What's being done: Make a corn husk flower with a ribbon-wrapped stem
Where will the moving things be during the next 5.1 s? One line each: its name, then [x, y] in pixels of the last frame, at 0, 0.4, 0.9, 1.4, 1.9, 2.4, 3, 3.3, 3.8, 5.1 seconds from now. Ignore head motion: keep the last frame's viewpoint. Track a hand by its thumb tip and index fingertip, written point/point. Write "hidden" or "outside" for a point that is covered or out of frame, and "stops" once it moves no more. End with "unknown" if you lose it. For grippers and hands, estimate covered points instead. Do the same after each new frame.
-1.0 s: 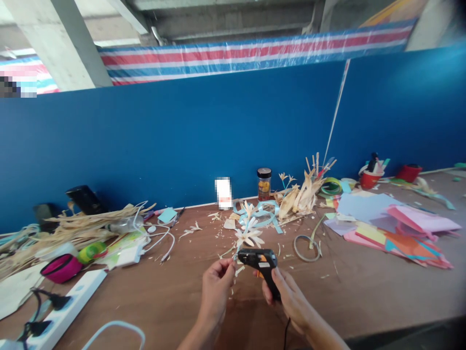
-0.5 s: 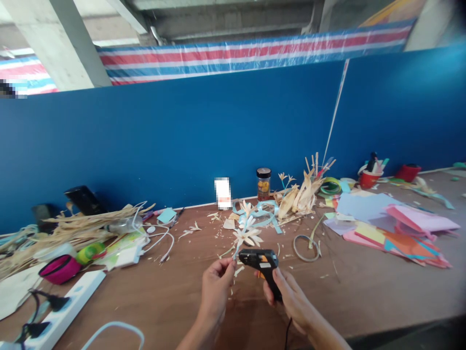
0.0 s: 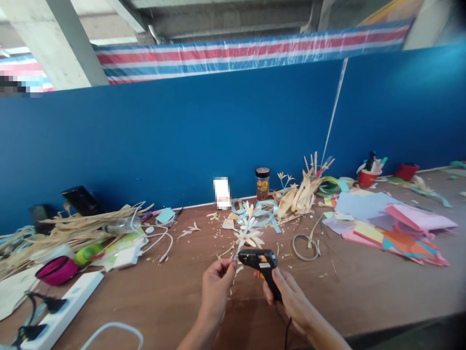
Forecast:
corn husk flower with blue ribbon stem: [245, 237] [244, 237] [244, 237] [244, 236] [245, 235] [247, 235] [244, 234] [243, 234] [243, 234] [227, 227]
black hot glue gun: [264, 264] [263, 263] [265, 262] [265, 263] [264, 262] [266, 261] [265, 262] [265, 261] [265, 263] [322, 244]
left hand: [236, 262]/[236, 264] [236, 262]/[236, 264] [236, 261]/[236, 264] [237, 261]/[237, 263] [237, 260]/[236, 263] [238, 261]/[238, 263] [236, 259]/[237, 262] [237, 260]/[236, 261] [237, 259]/[236, 262] [218, 251]/[218, 252]
right hand: [273, 267]/[257, 275] [273, 266]/[258, 275] [274, 266]/[259, 274] [274, 267]/[260, 277] [274, 266]/[261, 278] [276, 265]/[262, 278] [273, 267]/[262, 280] [273, 266]/[262, 280] [273, 267]/[261, 281] [323, 254]/[322, 248]

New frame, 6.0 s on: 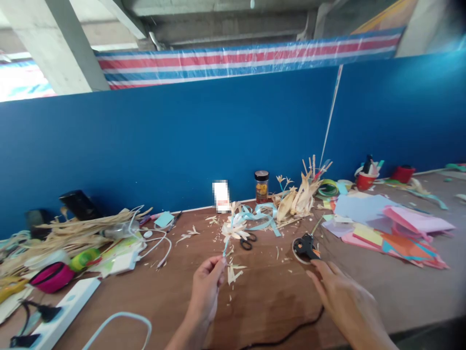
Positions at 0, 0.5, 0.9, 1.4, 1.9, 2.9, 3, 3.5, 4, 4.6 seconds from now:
corn husk flower with blue ribbon stem: [232, 232] [237, 235] [234, 236] [230, 238] [231, 237] [234, 239] [235, 239] [234, 240] [232, 243] [228, 245]
left hand: [226, 259]/[226, 262] [233, 268]/[233, 268] [232, 269]/[232, 267] [231, 270]/[232, 267] [232, 271]/[237, 266] [232, 271]/[231, 263] [232, 271]/[232, 265] [227, 274]/[219, 262] [233, 273]/[234, 270] [234, 271]/[235, 270]
right hand: [309, 274]/[307, 264] [240, 263]/[234, 263] [236, 267]/[234, 264] [231, 273]/[231, 275] [231, 274]/[233, 267] [235, 268]/[232, 272] [235, 269]/[232, 274] [236, 269]/[235, 277] [237, 271]/[235, 278] [237, 272]/[234, 277]

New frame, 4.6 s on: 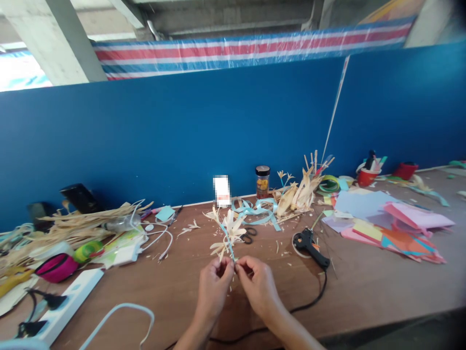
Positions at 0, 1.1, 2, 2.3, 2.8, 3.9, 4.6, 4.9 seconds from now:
corn husk flower with blue ribbon stem: [229, 238] [233, 237] [235, 234] [242, 231] [235, 229] [239, 231] [244, 234] [243, 234]
left hand: [235, 264]/[235, 263] [234, 263]/[237, 266] [237, 261]/[239, 257] [240, 265]/[241, 257] [235, 264]/[233, 254] [237, 264]/[239, 265] [242, 273]/[242, 269] [240, 267]/[241, 268]
right hand: [238, 265]/[235, 269] [238, 267]/[235, 274] [241, 262]/[237, 269] [242, 258]/[238, 260] [241, 258]/[236, 254] [243, 256]/[237, 252] [241, 257]/[241, 265] [241, 257]/[236, 260]

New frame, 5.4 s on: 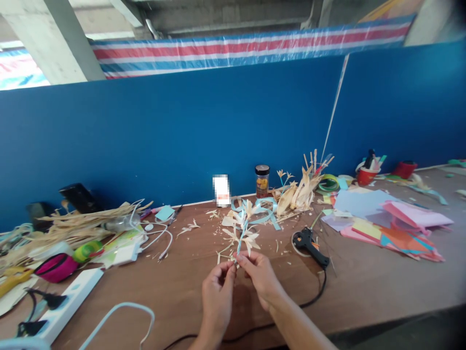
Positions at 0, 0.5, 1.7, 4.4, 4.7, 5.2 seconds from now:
corn husk flower with blue ribbon stem: [242, 232] [242, 234] [242, 235] [204, 236] [218, 238] [272, 202]
left hand: [236, 267]/[237, 264] [237, 267]/[238, 263] [238, 268]/[241, 267] [197, 280]/[200, 271] [203, 288]/[209, 283] [197, 333]/[199, 348]
right hand: [238, 256]/[234, 259] [241, 252]/[237, 257] [243, 258]/[235, 259] [201, 278]/[197, 273] [205, 274]/[207, 276] [255, 226]/[256, 228]

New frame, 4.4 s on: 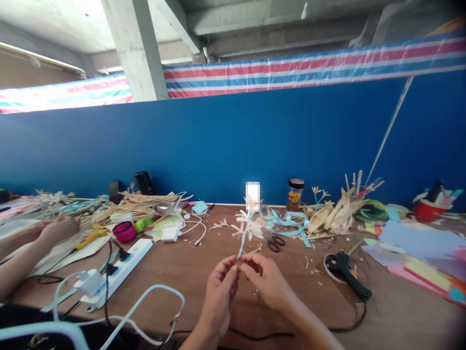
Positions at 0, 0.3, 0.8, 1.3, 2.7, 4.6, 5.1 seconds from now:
corn husk flower with blue ribbon stem: [246, 229] [257, 235] [313, 213] [299, 207] [232, 190] [186, 193] [220, 192]
left hand: [238, 265]/[239, 259] [241, 275]/[244, 273] [233, 311]/[233, 326] unknown
right hand: [244, 263]/[239, 259] [245, 262]/[245, 265] [292, 232]/[292, 235] [281, 234]/[280, 238] [280, 277]/[281, 286] unknown

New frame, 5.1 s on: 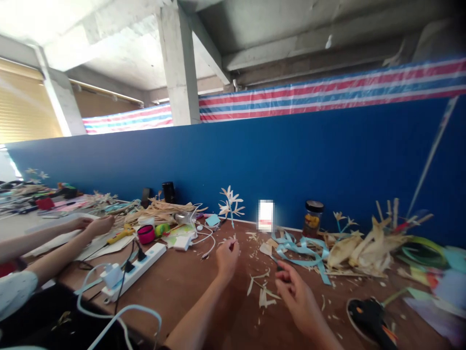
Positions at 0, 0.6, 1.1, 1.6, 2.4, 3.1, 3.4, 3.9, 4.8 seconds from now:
corn husk flower with blue ribbon stem: [231, 207] [278, 235] [280, 237] [275, 240] [267, 244] stops
left hand: [236, 242]/[239, 242] [277, 280]/[281, 284] [274, 274]/[269, 264] [256, 242]/[255, 238] [262, 248]/[261, 243] [262, 251]/[262, 249] [263, 251]/[262, 250] [260, 253]/[263, 252] [264, 253]/[262, 247]
right hand: [280, 279]/[278, 262] [280, 245]/[275, 246] [280, 246]/[279, 250] unknown

